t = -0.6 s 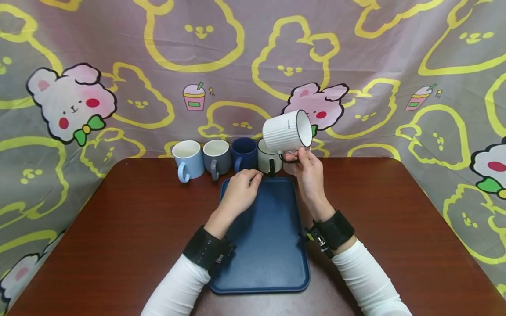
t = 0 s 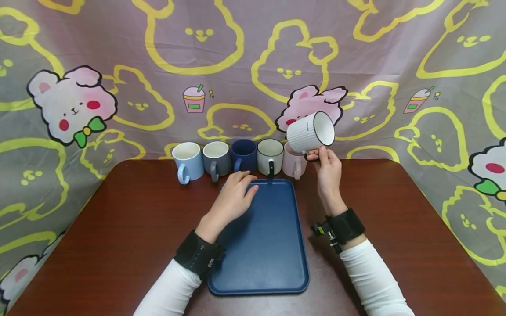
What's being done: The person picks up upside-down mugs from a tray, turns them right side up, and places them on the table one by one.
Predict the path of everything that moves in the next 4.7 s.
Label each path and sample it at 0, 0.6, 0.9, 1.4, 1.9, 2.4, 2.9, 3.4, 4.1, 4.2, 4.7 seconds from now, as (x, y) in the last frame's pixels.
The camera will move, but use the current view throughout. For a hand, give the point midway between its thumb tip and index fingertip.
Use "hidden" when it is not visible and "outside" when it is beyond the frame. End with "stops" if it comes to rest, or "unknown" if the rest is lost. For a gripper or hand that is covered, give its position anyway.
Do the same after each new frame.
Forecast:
white ribbed mug with black rim: (310, 133) (323, 134) (327, 136) (331, 139) (332, 145) (329, 149) (326, 154) (324, 155) (323, 157) (323, 157) hidden
left hand: (246, 181) (237, 187) (232, 192) unknown
right hand: (305, 150) (317, 149) (319, 150) (322, 151) (324, 154) (320, 158) (318, 160) (316, 162) stops

